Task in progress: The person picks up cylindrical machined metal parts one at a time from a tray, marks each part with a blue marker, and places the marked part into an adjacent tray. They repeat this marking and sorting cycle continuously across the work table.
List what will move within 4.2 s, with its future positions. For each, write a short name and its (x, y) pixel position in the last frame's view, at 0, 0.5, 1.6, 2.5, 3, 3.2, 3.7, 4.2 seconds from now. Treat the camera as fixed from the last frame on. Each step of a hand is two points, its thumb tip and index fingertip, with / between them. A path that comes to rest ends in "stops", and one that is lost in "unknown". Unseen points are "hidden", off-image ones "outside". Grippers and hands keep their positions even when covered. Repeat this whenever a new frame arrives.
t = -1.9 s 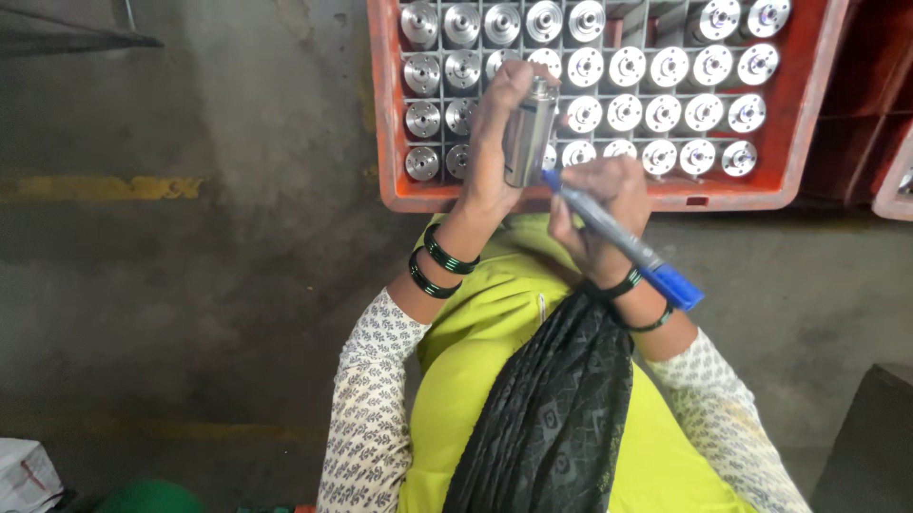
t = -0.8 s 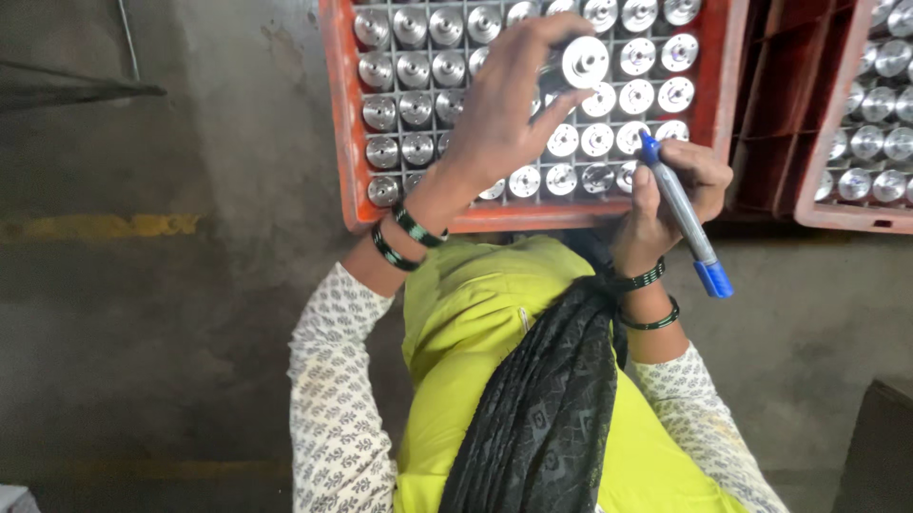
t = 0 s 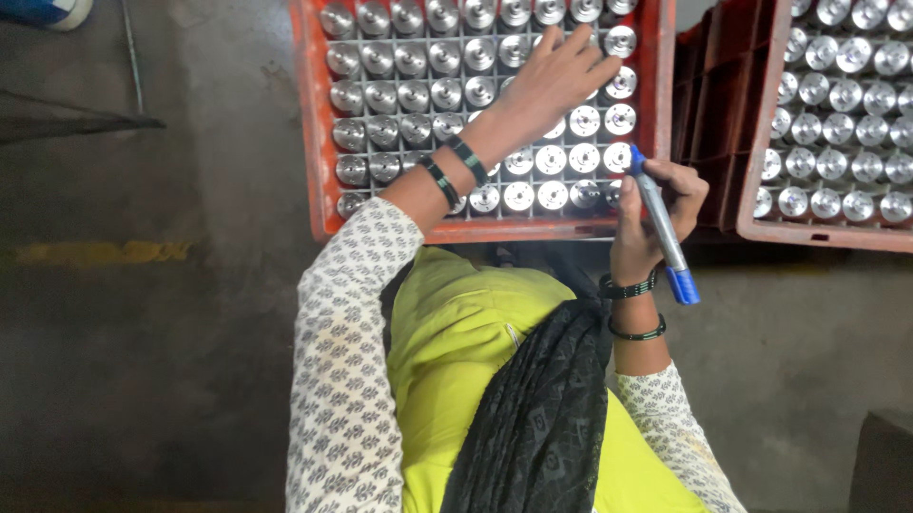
blue marker: (663, 225) (648, 215) (560, 223) (645, 209) (651, 209) (656, 211) (645, 206) (647, 198)
shiny metal cylinder: (586, 88) (484, 137) (475, 173) (479, 176) (555, 78) (565, 91) (553, 85) (541, 79)
shiny metal cylinder: (622, 83) (622, 83) (622, 83) (622, 83) (622, 83) (622, 83) (617, 81) (543, 44)
left hand: (587, 73)/(626, 49) (470, 106)/(490, 86) (453, 126)/(482, 130) (462, 140)/(486, 133) (566, 107)/(553, 65) (557, 110)/(577, 71) (618, 73)/(648, 56) (548, 61)/(543, 6)
right hand: (629, 179)/(656, 172) (605, 170)/(625, 159) (504, 200)/(518, 183) (609, 168)/(632, 155) (639, 169)/(646, 157) (644, 172)/(649, 161) (632, 161)/(637, 154) (636, 149)/(642, 141)

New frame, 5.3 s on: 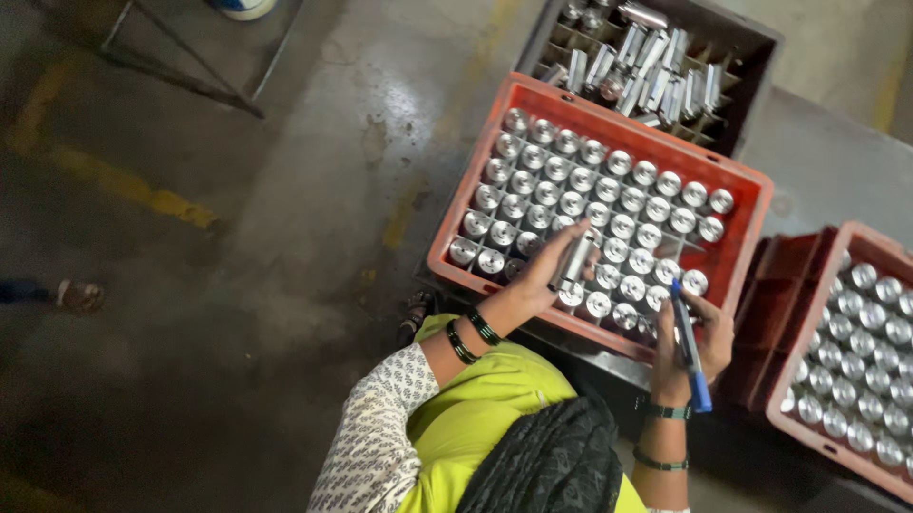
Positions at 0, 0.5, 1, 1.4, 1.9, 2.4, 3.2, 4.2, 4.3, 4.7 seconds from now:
blue marker: (689, 346) (685, 335) (684, 331) (682, 327) (674, 322) outside (665, 334) (708, 329) (713, 328) (734, 326)
left hand: (584, 223)/(589, 235) (588, 217)/(593, 234) (582, 230)/(592, 244) (580, 224)/(587, 238) (579, 227)/(589, 237) (573, 232)/(582, 253) (576, 232)/(585, 249) (584, 230)/(592, 247) (580, 233)/(590, 250) (575, 233)/(584, 251)
right hand: (666, 303)/(688, 295) (675, 287)/(685, 283) unknown

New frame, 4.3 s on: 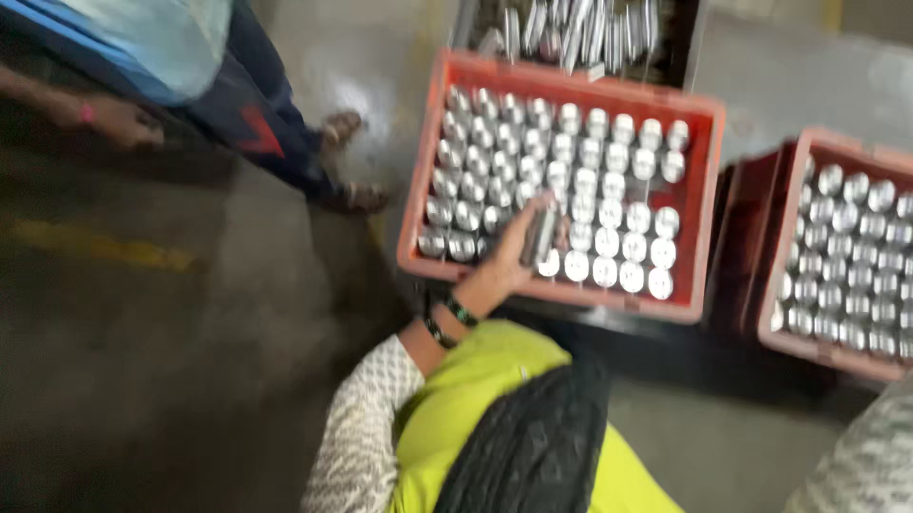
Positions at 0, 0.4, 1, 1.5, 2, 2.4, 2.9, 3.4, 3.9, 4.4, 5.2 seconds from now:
blue marker: (687, 262) (706, 256) (679, 269) (653, 313) (600, 314) (589, 325) (621, 323) (742, 296) (746, 313) (750, 320) (754, 316)
shiny metal cylinder: (539, 234) (537, 238) (538, 238) (538, 240) (537, 241) (537, 243) (535, 245) (569, 244) (668, 192) (678, 205) (660, 197)
shiny metal cylinder: (666, 222) (666, 222) (666, 222) (666, 222) (666, 222) (666, 222) (666, 222) (666, 222) (666, 222) (666, 222) (671, 197)
left hand: (545, 196)/(558, 210) (539, 197)/(552, 213) (540, 196)/(552, 215) (533, 203)/(551, 219) (539, 210)/(548, 216) (533, 206)/(545, 215) (522, 203)/(543, 218) (554, 216)/(578, 219) (658, 219)/(659, 180) (654, 214)/(679, 193) (660, 216)/(654, 179)
right hand: (674, 230)/(668, 211) (644, 221)/(648, 196) (649, 235)/(673, 217) (594, 282)/(613, 273) (554, 275)/(569, 262) (547, 284)/(560, 268) (565, 286)/(585, 275) (695, 256)/(705, 263) (709, 271)/(720, 273) (716, 279)/(726, 280) (721, 278)/(732, 275)

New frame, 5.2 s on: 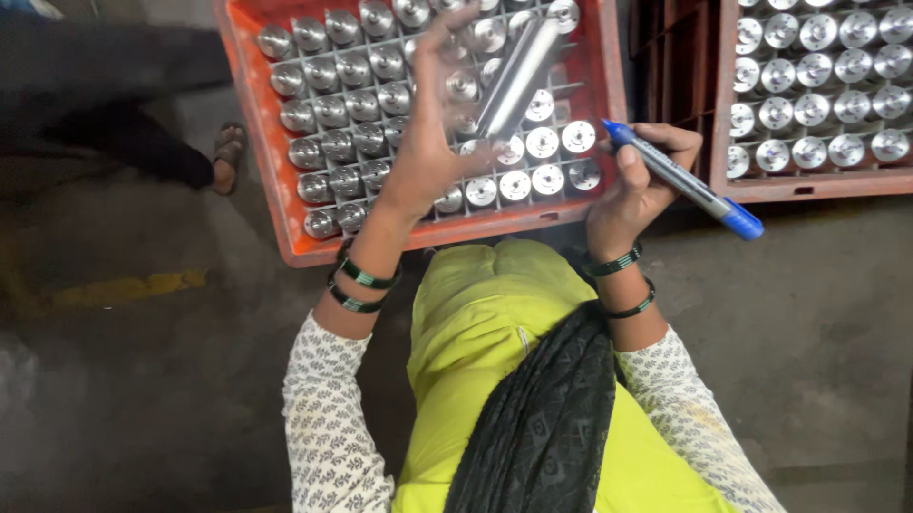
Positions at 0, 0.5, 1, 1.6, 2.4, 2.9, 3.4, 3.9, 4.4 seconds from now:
blue marker: (680, 178) (644, 180) (547, 247) (559, 229) (662, 197) (659, 190) (656, 187) stops
shiny metal cylinder: (516, 78) (457, 166) (457, 180) (460, 177) (571, 56) (578, 84) (579, 80) (563, 62) (563, 62)
left hand: (511, 109)/(496, 59) (438, 127)/(468, 125) (450, 147)/(475, 140) (435, 131)/(462, 132) (587, 77)/(582, 11) (576, 95)/(597, 40) (581, 103)/(597, 45) (552, 122)/(558, 53) (558, 118)/(562, 54)
right hand: (629, 146)/(649, 133) (569, 152)/(598, 147) (488, 211)/(498, 198) (492, 203)/(505, 186) (603, 156)/(629, 150) (599, 152)/(625, 145) (596, 150)/(619, 142) (594, 151)/(617, 144) (589, 153)/(612, 146)

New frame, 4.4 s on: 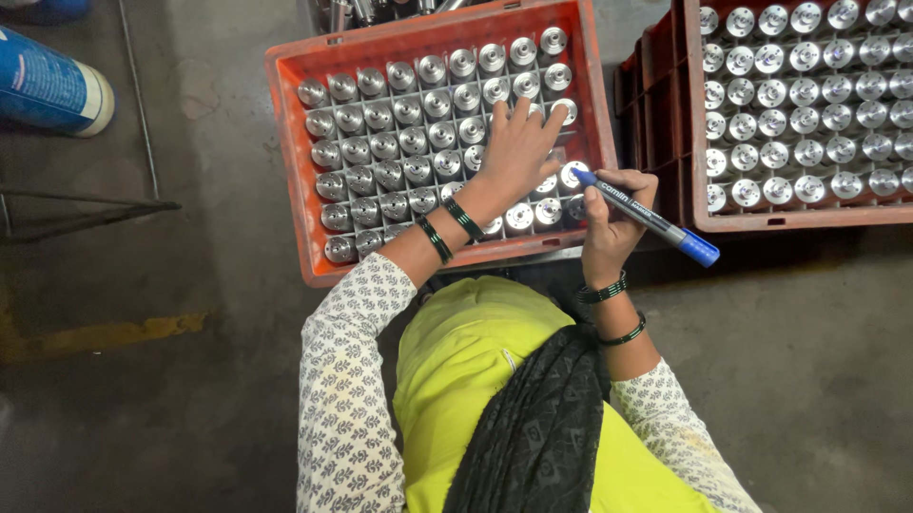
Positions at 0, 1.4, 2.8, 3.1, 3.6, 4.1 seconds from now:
blue marker: (645, 217) (569, 265) (674, 216) (671, 218) (671, 216) (649, 219)
shiny metal cylinder: hidden (494, 211) (577, 139) stops
shiny metal cylinder: (506, 152) (506, 152) hidden hidden hidden (488, 205)
left hand: (558, 163)/(561, 109) (491, 177)/(498, 171) (587, 157)/(584, 111) (569, 154)/(563, 103) (521, 145)/(523, 109) (472, 166)/(490, 166)
right hand: (590, 186)/(610, 181) (512, 233)/(528, 218) (623, 181)/(640, 178) (621, 183)/(638, 179) (619, 181)/(638, 177) (583, 193)/(606, 190)

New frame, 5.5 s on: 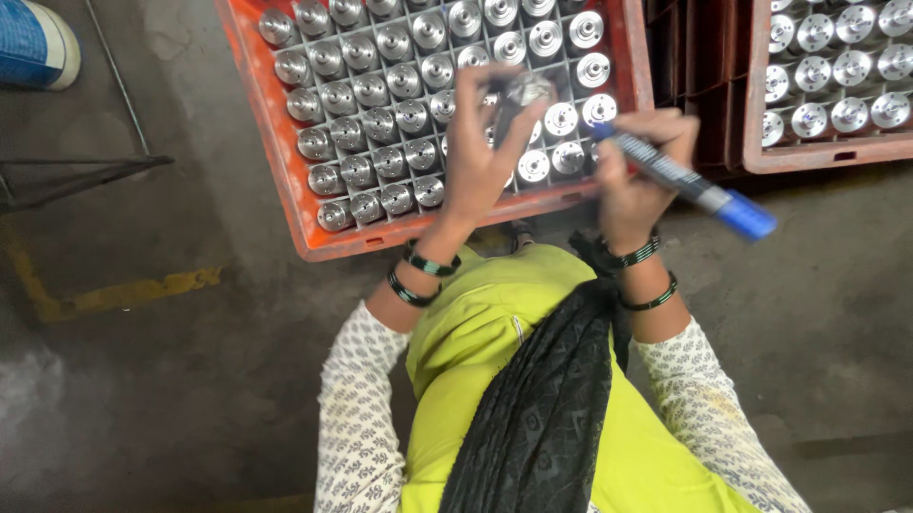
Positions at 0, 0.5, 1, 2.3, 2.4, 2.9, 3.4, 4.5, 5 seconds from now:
blue marker: (682, 178) (710, 152) (706, 149) (586, 202) (573, 232) (616, 210) (686, 157) (658, 155) (546, 239)
shiny metal cylinder: (522, 107) (555, 78) stops
shiny metal cylinder: hidden hidden hidden (485, 155) (486, 155) (491, 145) (535, 96) (508, 85) (508, 85)
shiny metal cylinder: (444, 108) (444, 108) (444, 108) (444, 108) (444, 108) (444, 108) (444, 108) (447, 128) (458, 164)
left hand: (539, 108)/(512, 77) (545, 70)/(540, 16) (495, 93)/(487, 41) (464, 105)/(494, 107) (474, 107)/(491, 107) (494, 107)/(490, 91) (539, 118)/(552, 64) (422, 82)/(454, 88) (433, 119)/(472, 122)
right hand: (596, 144)/(622, 132) (640, 112)/(665, 109) (638, 111)/(663, 105) (516, 183)/(534, 166) (513, 192)/(528, 176) (546, 175)/(564, 159) (611, 122)/(635, 115) (572, 138)/(594, 126) (489, 202)/(500, 186)

